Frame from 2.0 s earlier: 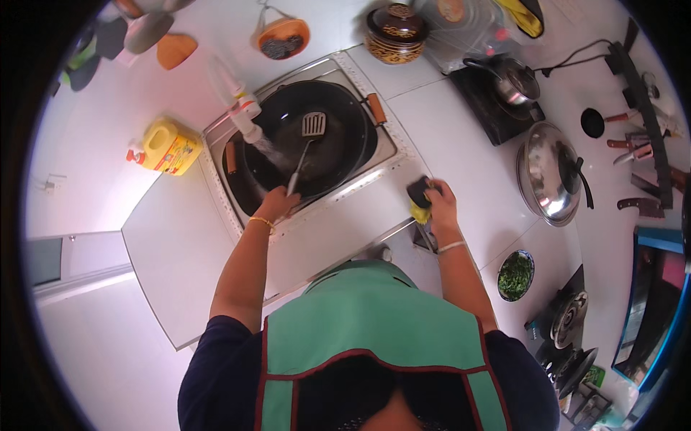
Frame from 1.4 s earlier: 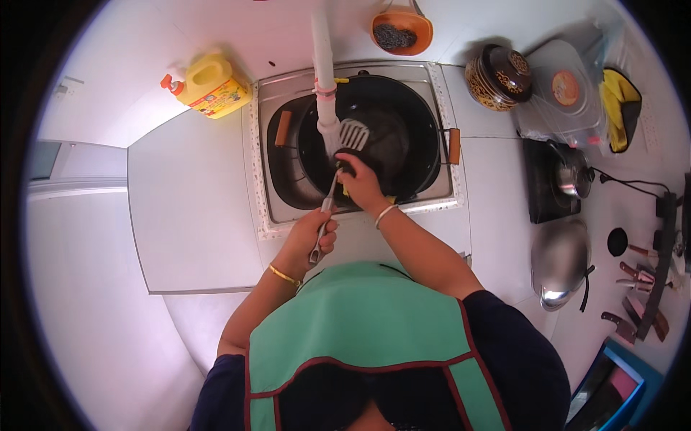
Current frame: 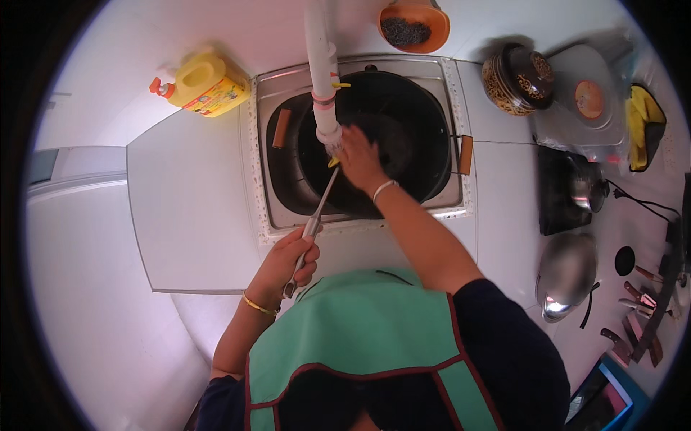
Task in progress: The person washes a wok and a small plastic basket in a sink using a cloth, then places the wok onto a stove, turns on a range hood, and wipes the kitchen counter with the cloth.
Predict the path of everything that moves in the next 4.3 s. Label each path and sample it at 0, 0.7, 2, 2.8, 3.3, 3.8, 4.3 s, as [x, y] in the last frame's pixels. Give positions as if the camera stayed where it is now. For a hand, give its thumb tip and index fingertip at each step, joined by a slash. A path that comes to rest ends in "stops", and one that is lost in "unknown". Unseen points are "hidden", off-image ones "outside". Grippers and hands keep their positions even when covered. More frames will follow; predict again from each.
slotted metal spatula: [326, 194] [328, 172] [328, 198] [370, 153] [430, 124] hidden hidden
yellow and black dishcloth: [341, 155] [371, 122] [341, 138] [362, 134] stops
left hand: [309, 239]/[323, 231] [291, 218]/[296, 192] [333, 141]/[336, 143] [307, 146]/[309, 140] [324, 183]/[321, 170] [351, 168]/[352, 159] [335, 171]/[337, 163]
right hand: [341, 153]/[339, 136] [369, 122]/[369, 117] [346, 139]/[347, 132] [336, 142]/[327, 139] [378, 176]/[376, 171] unknown

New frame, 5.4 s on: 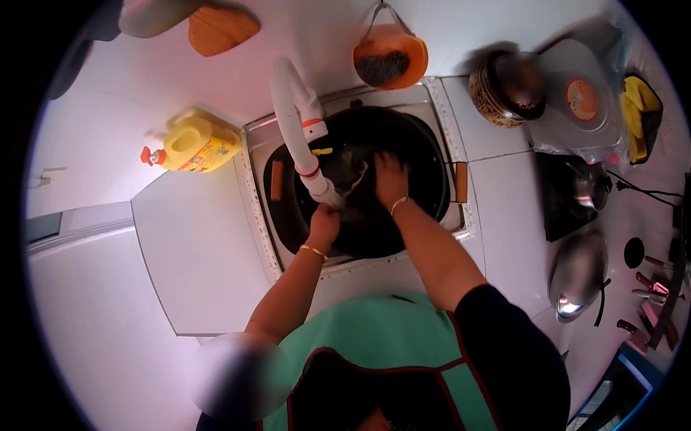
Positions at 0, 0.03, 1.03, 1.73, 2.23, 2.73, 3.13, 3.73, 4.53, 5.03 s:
yellow and black dishcloth: [352, 172] [352, 172] hidden [339, 189] hidden hidden hidden hidden [394, 186] [363, 180]
dark chopsticks: hidden hidden hidden [336, 216] [354, 210] [615, 224] hidden hidden hidden hidden
left hand: [336, 213]/[333, 210] [338, 213]/[336, 210] [340, 233]/[342, 231] [334, 230]/[336, 239] [338, 245]/[336, 237] [420, 221]/[426, 197] [618, 231]/[624, 219] unknown
right hand: [379, 174]/[374, 158] [383, 175]/[378, 160] [396, 158]/[395, 145] [340, 170]/[354, 156] [364, 189]/[365, 192] [429, 219]/[433, 208] unknown

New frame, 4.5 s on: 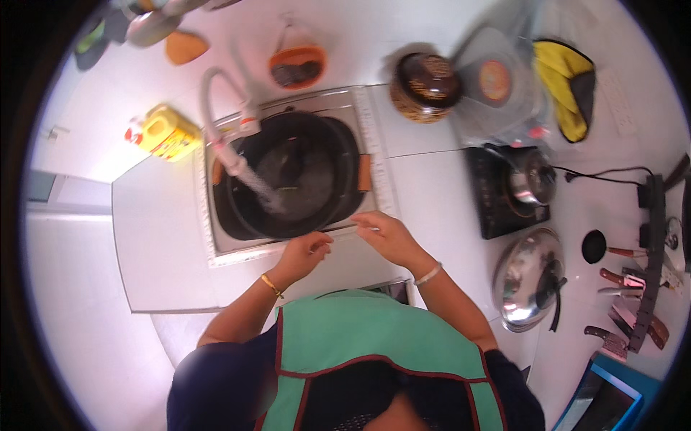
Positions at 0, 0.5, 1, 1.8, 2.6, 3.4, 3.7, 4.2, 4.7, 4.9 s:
yellow and black dishcloth: [289, 167] [290, 178] [305, 130] [279, 193] [313, 170] [300, 170] [292, 175] [273, 195] [275, 187] [276, 178]
left hand: [333, 249]/[337, 242] [251, 201]/[253, 195] [224, 180]/[224, 176] [272, 200]/[272, 186] [224, 177]/[230, 160] [241, 182]/[244, 167] [273, 194]/[274, 193] [279, 198]/[286, 198] [247, 183]/[252, 182] [250, 179]/[257, 171]
right hand: [366, 228]/[360, 217] [297, 182]/[299, 170] [325, 128]/[329, 131] [299, 196]/[295, 185] [345, 193]/[347, 193] [315, 194]/[310, 176] [301, 204]/[298, 197] [257, 204]/[262, 203] [329, 177]/[326, 163] [319, 180]/[322, 156]

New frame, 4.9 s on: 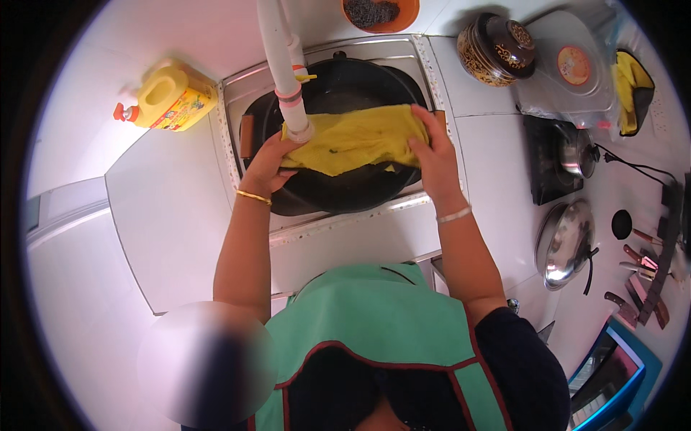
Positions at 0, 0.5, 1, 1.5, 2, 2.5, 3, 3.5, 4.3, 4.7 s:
yellow and black dishcloth: [354, 140] [337, 146] [332, 147] [356, 144] [306, 105] [317, 195] [382, 122] [319, 141] [342, 124] [328, 132]
left hand: [300, 139]/[305, 128] [313, 155]/[305, 145] [321, 149]/[322, 152] [328, 139]/[335, 139] [252, 156]/[253, 151] [251, 149]/[251, 145] [278, 146]/[279, 140] [312, 143]/[311, 143] [308, 123]/[305, 115] [315, 130]/[322, 131]
right hand: [405, 143]/[405, 114] [358, 155]/[351, 139] [340, 162]/[343, 152] [377, 118]/[380, 123] [322, 84]/[314, 85] [315, 200]/[324, 204] [393, 116]/[391, 112] [345, 156]/[345, 146] [357, 130]/[360, 121] [328, 147]/[332, 142]

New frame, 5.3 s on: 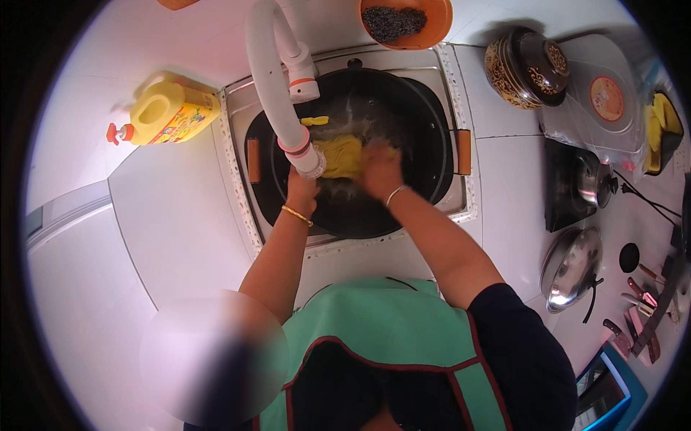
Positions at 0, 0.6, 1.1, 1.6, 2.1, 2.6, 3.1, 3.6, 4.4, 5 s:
yellow and black dishcloth: [341, 157] [353, 159] [347, 211] [364, 180] [365, 205] [359, 212] [343, 270] [384, 237] [363, 234] [392, 227]
left hand: [311, 154]/[312, 155] [337, 145]/[365, 154] [367, 210]/[378, 193] [361, 184]/[359, 169] [354, 201]/[360, 187] [341, 218]/[341, 198] [315, 270]/[311, 241] [348, 240]/[345, 237] [275, 213]/[271, 216] [251, 163]/[246, 158]
right hand: [373, 155]/[375, 147] [362, 180]/[362, 161] [361, 191]/[339, 176] [360, 187]/[367, 174] [353, 222]/[353, 209] [364, 220]/[377, 199] [379, 274]/[380, 261] [417, 217]/[422, 209] [401, 205]/[412, 200] [427, 191]/[440, 191]

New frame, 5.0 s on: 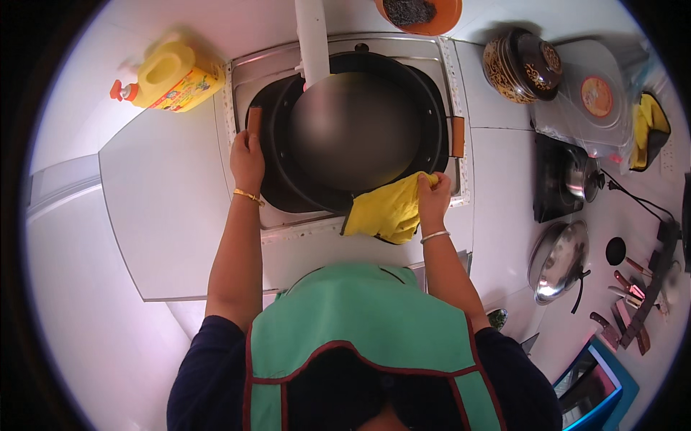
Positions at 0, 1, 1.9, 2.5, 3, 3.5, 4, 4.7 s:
yellow and black dishcloth: [387, 209] [476, 191] [522, 91] [445, 161] [397, 106] [319, 175] [312, 189] [367, 127]
black wok with wooden handles: [356, 131] [379, 169] [468, 183] [366, 134] [368, 134] [354, 138] [346, 136] [360, 135]
left hand: [252, 135]/[247, 131] [274, 154]/[279, 153] [379, 201]/[383, 211] [267, 125]/[257, 113] [270, 143]/[260, 129] [267, 148]/[257, 132] [266, 154]/[255, 137] [268, 150]/[265, 142]
right hand: [423, 175]/[435, 176] [496, 135]/[495, 131] [532, 26]/[544, 31] [474, 130]/[474, 121] [409, 106]/[417, 85] [341, 169]/[341, 163] [327, 179]/[315, 168] [448, 92]/[454, 89]

